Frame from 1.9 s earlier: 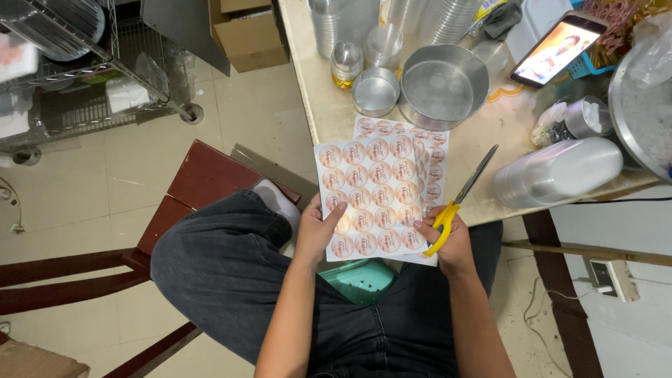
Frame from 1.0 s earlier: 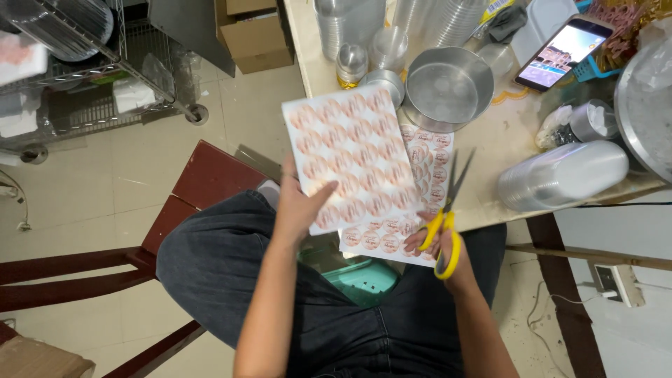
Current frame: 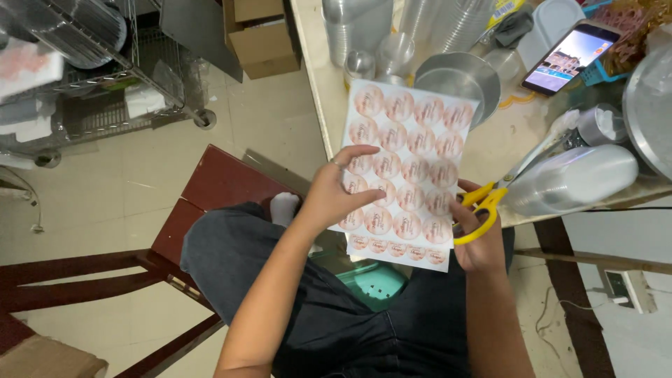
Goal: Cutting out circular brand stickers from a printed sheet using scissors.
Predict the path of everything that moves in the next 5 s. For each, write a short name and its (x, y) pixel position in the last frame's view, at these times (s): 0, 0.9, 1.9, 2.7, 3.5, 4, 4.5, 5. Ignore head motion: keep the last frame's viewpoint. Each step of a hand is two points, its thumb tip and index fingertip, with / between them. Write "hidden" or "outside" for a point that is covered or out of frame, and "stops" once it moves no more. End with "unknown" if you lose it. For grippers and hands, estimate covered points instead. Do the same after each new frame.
sheets of large round pink stickers: (402, 166) (407, 176) (403, 166) (401, 180) (362, 146) (309, 96) (325, 106) (321, 105)
yellow-handled scissors: (499, 187) (466, 197) (505, 191) (477, 202) (495, 199) (393, 247) (389, 222) (387, 220)
left hand: (380, 194)/(374, 152) (397, 203)/(385, 166) (365, 191)/(365, 163) (364, 187)/(365, 176) (329, 167)/(328, 157) (265, 137)/(264, 124) (322, 169)/(296, 131) (319, 168)/(292, 129)
right hand: (454, 202)/(457, 181) (424, 210)/(439, 193) (450, 206)/(463, 185) (434, 216)/(448, 202) (453, 215)/(461, 197) (399, 288)/(377, 243) (383, 261)/(374, 223) (377, 263)/(372, 222)

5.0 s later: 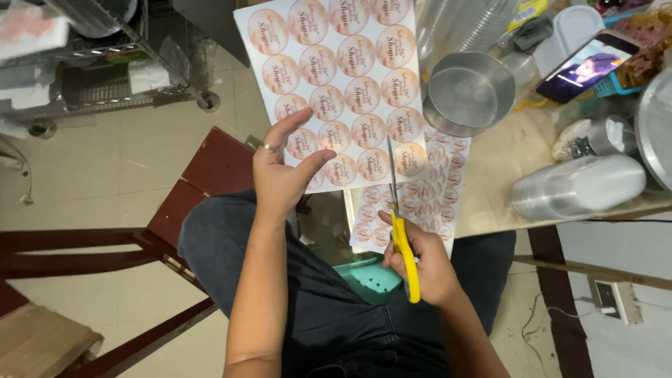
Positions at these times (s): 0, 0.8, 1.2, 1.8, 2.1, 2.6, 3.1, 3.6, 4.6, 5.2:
sheets of large round pink stickers: (339, 92) (346, 93) (349, 93) (370, 113) (367, 117) (367, 114) (364, 111) (363, 112) (372, 109) (366, 96)
yellow-handled scissors: (398, 215) (404, 213) (406, 213) (404, 218) (402, 219) (403, 219) (398, 224) (399, 225) (407, 226) (415, 227)
left hand: (332, 157)/(307, 116) (340, 156)/(315, 116) (343, 155)/(320, 117) (354, 157)/(338, 123) (354, 159)/(341, 125) (354, 158)/(340, 125) (353, 157)/(338, 121) (352, 156)/(338, 121) (354, 174)/(338, 118) (354, 175)/(330, 112)
right hand: (385, 258)/(382, 216) (397, 249)/(386, 213) (396, 248)/(386, 213) (394, 242)/(384, 219) (393, 243)/(382, 221) (394, 244)/(383, 223) (390, 251)/(379, 228) (390, 251)/(380, 228) (397, 258)/(389, 228) (410, 272)/(392, 236)

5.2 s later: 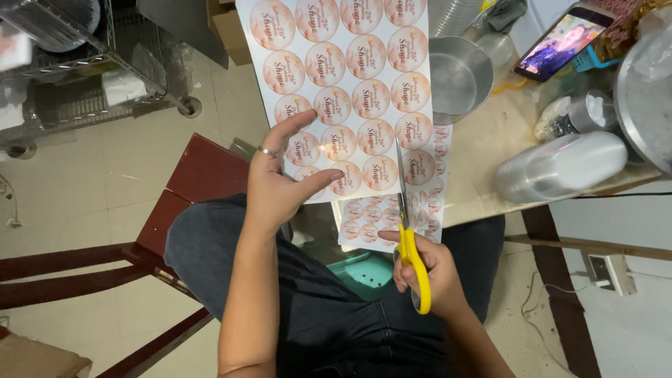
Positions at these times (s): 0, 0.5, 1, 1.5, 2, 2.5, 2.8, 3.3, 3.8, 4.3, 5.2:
sheets of large round pink stickers: (346, 100) (352, 99) (350, 101) (350, 99) (346, 97) (346, 102) (349, 104) (348, 107) (349, 107) (349, 109) (311, 88)
yellow-handled scissors: (405, 225) (413, 219) (413, 217) (415, 215) (416, 218) (409, 206) (410, 199) (409, 199) (409, 197) (409, 198) (408, 221)
left hand: (341, 179)/(312, 118) (345, 186)/(312, 122) (345, 189)/(312, 124) (346, 190)/(313, 125) (346, 190)/(310, 126) (345, 185)/(313, 126) (347, 188)/(317, 130) (348, 187)/(317, 131) (349, 185)/(319, 130) (349, 186)/(319, 131) (324, 170)/(286, 117)
right hand: (403, 270)/(384, 235) (421, 268)/(385, 223) (423, 266)/(384, 220) (430, 270)/(379, 217) (440, 273)/(382, 212) (426, 252)/(384, 207) (425, 240)/(391, 208) (422, 238)/(387, 207) (422, 236)/(386, 207) (423, 236)/(384, 206) (430, 264)/(384, 221)

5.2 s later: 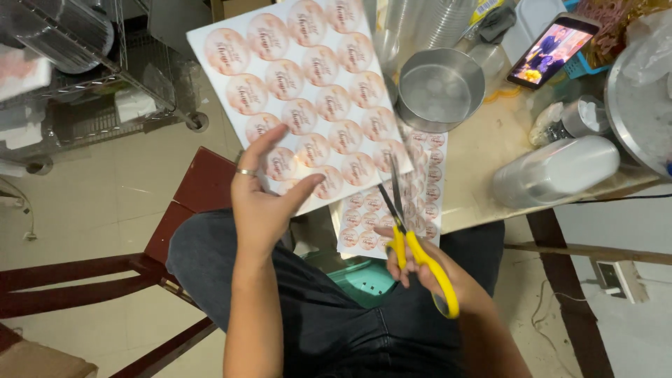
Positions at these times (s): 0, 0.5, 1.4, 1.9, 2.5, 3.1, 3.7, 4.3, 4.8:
sheets of large round pink stickers: (307, 103) (317, 107) (338, 114) (332, 115) (330, 115) (335, 118) (339, 124) (336, 124) (332, 123)
yellow-handled scissors: (404, 229) (432, 247) (420, 211) (418, 210) (412, 200) (414, 197) stops
left hand: (321, 181)/(283, 131) (325, 182)/(289, 127) (344, 204)/(307, 145) (343, 208)/(304, 149) (340, 202)/(302, 146) (340, 207)/(303, 150) (342, 214)/(305, 155) stops
right hand: (425, 271)/(382, 229) (475, 283)/(412, 270) (449, 260)/(402, 244) (432, 270)/(389, 228) (420, 247)/(400, 236) (433, 245)/(414, 238) (445, 246)/(405, 232) (431, 250)/(397, 227) (424, 249)/(400, 234)

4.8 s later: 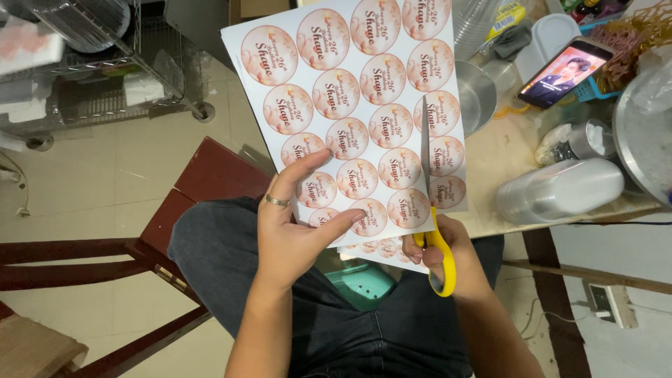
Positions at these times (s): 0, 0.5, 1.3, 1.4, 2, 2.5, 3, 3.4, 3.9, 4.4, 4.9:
sheets of large round pink stickers: (357, 124) (362, 127) (339, 118) (344, 123) (392, 154) (380, 149) (378, 145) (376, 144) (377, 150) (373, 152) (366, 150)
yellow-handled scissors: (432, 202) (435, 201) (521, 310) (525, 312) (460, 230) (454, 197) (447, 191) (448, 192) (438, 181) (429, 180) (423, 179)
left hand: (361, 216)/(326, 156) (363, 221)/(330, 161) (341, 211)/(305, 152) (343, 218)/(306, 155) (371, 235)/(345, 173) (376, 249)/(344, 187) (375, 238)/(342, 174) (373, 240)/(340, 176) (373, 228)/(345, 170) (369, 226)/(343, 169) (366, 229)/(338, 173)
right hand: (439, 257)/(410, 239) (434, 257)/(421, 246) (492, 297)/(464, 293) (503, 304)/(476, 303) (533, 269)/(459, 276) (504, 260)/(434, 207) (486, 252)/(424, 204) (472, 270)/(430, 211) (462, 228)/(414, 196) (456, 228)/(407, 197) (436, 222)/(400, 195)

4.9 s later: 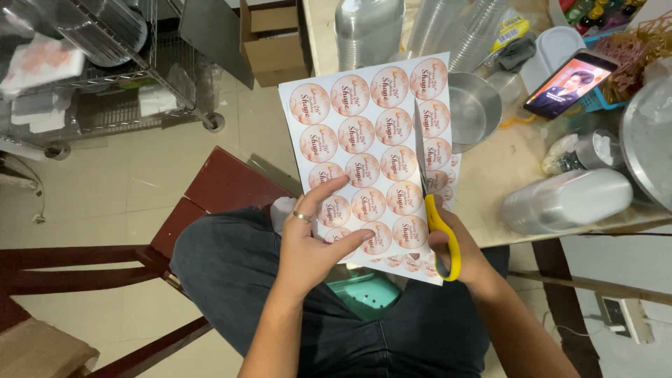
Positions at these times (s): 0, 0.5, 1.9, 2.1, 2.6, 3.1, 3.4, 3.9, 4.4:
sheets of large round pink stickers: (372, 162) (376, 165) (384, 170) (385, 172) (381, 171) (383, 175) (386, 179) (387, 182) (390, 184)
yellow-handled scissors: (426, 190) (430, 185) (442, 175) (441, 175) (439, 176) (441, 170) (443, 169) stops
left hand: (371, 238)/(345, 184) (372, 241)/(345, 186) (378, 253)/(354, 194) (380, 255)/(354, 196) (376, 254)/(351, 196) (379, 256)/(356, 199) stops
right hand: (440, 232)/(405, 205) (440, 227)/(408, 197) (450, 222)/(410, 179) (454, 225)/(410, 178) (450, 224)/(417, 198) (454, 220)/(406, 178) (463, 220)/(408, 173) (473, 220)/(411, 172) (471, 221)/(412, 171)

